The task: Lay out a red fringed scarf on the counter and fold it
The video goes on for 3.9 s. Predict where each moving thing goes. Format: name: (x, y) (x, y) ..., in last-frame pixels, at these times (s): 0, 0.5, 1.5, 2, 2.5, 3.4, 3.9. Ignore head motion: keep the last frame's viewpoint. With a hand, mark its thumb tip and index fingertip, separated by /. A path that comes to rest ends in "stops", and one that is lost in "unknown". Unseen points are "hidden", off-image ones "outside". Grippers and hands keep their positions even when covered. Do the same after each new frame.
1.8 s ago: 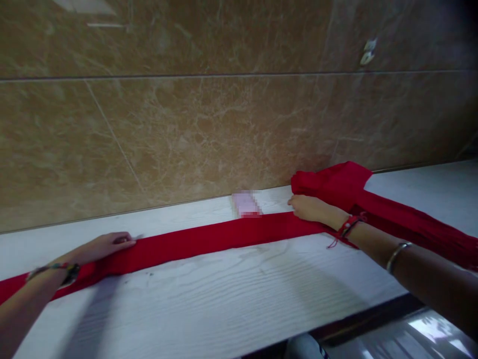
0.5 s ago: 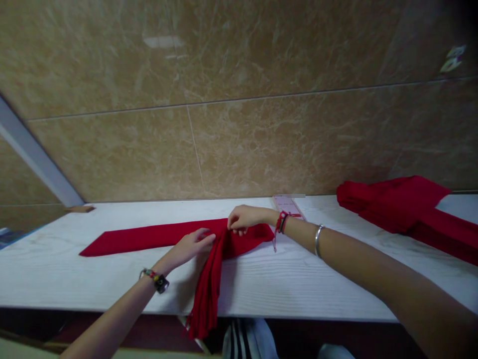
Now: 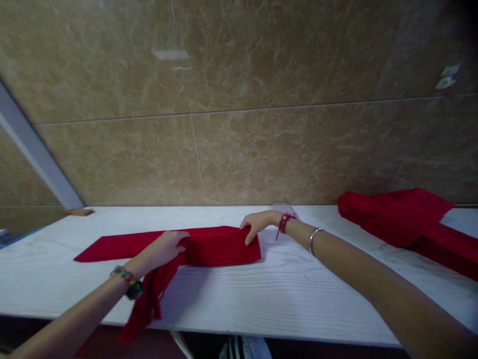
red fringed scarf: (205, 246) (207, 234) (254, 233) (228, 246) (227, 245) (226, 243) (230, 242)
left hand: (184, 246)/(191, 240) (161, 219)/(162, 221) (162, 216)/(164, 217) unknown
right hand: (247, 245)/(243, 240) (262, 232)/(259, 224) (385, 244)/(375, 237) (343, 247)/(341, 245) unknown

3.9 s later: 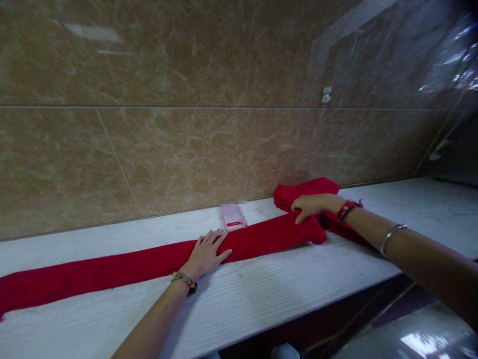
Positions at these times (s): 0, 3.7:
red fringed scarf: (168, 260) (154, 285)
left hand: (231, 251)/(228, 232) outside
right hand: (296, 222)/(295, 217) (104, 288)/(97, 276)

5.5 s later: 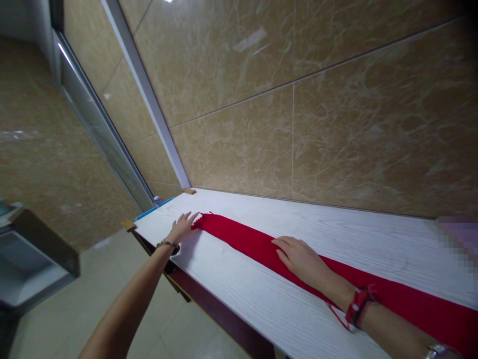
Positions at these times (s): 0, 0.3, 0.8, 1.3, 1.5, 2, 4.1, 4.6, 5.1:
left hand: (203, 231)/(203, 216) (211, 227)/(217, 216) (201, 219)/(204, 209) (212, 216)/(211, 214) (205, 216)/(203, 219) (215, 215)/(210, 216) (316, 247)/(313, 233) (386, 284)/(383, 263) (334, 259)/(319, 245)

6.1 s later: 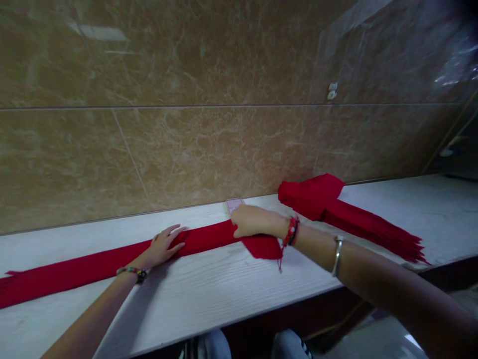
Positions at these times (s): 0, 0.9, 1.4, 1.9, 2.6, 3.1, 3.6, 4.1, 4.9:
red fringed scarf: (176, 245) (156, 253) (187, 240) (187, 240) (199, 239) (191, 242) (188, 242) (186, 241) (180, 243)
left hand: (183, 244)/(185, 231) (202, 240)/(205, 230) (180, 241)/(184, 233) unknown
right hand: (236, 235)/(238, 231) (246, 224)/(244, 223) (241, 218)/(239, 207) (191, 257)/(186, 245) (154, 249)/(149, 238) (152, 258)/(128, 256) (149, 260)/(129, 264) (151, 255)/(134, 255) (149, 257)/(144, 257)

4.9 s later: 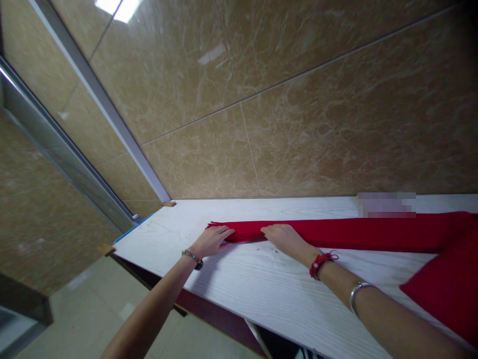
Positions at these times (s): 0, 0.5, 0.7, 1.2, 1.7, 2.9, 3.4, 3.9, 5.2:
red fringed scarf: (317, 234) (317, 232) (316, 232) (316, 232) (316, 231) (302, 227) (311, 227) (313, 225) (297, 226)
left hand: (230, 243)/(236, 231) (223, 236)/(232, 231) (213, 237)/(224, 230) (283, 246)/(286, 229) (362, 247)/(363, 233) (383, 265)/(376, 243) (410, 284)/(401, 249) (386, 271)/(384, 262) (391, 276)/(382, 246)
right hand: (269, 235)/(263, 233) (268, 240)/(258, 238) (269, 243)/(255, 239) (358, 246)/(340, 239) (424, 262)/(407, 262) (449, 207)/(444, 197) (438, 205)/(435, 192) (424, 194)/(424, 189) (428, 195)/(436, 196)

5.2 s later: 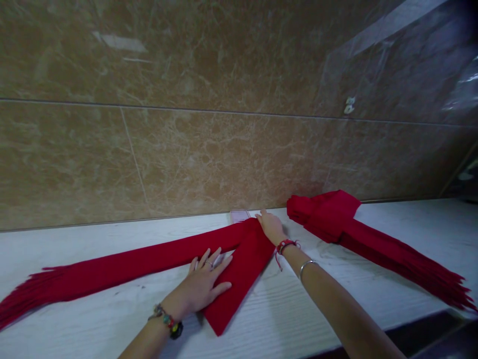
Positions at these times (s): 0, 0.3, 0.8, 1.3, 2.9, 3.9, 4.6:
red fringed scarf: (176, 253) (180, 251) (191, 247) (181, 249) (185, 252) (185, 252) (195, 247)
left hand: (230, 282)/(232, 257) (226, 266)/(224, 252) (269, 215)/(263, 216) (267, 215)/(265, 214) (255, 266)/(251, 249) unknown
right hand: (257, 215)/(262, 215) (265, 222)/(264, 215) (278, 227)/(275, 219) (266, 227)/(265, 222) (262, 233)/(262, 221) (235, 280)/(222, 264) (237, 271)/(228, 265)

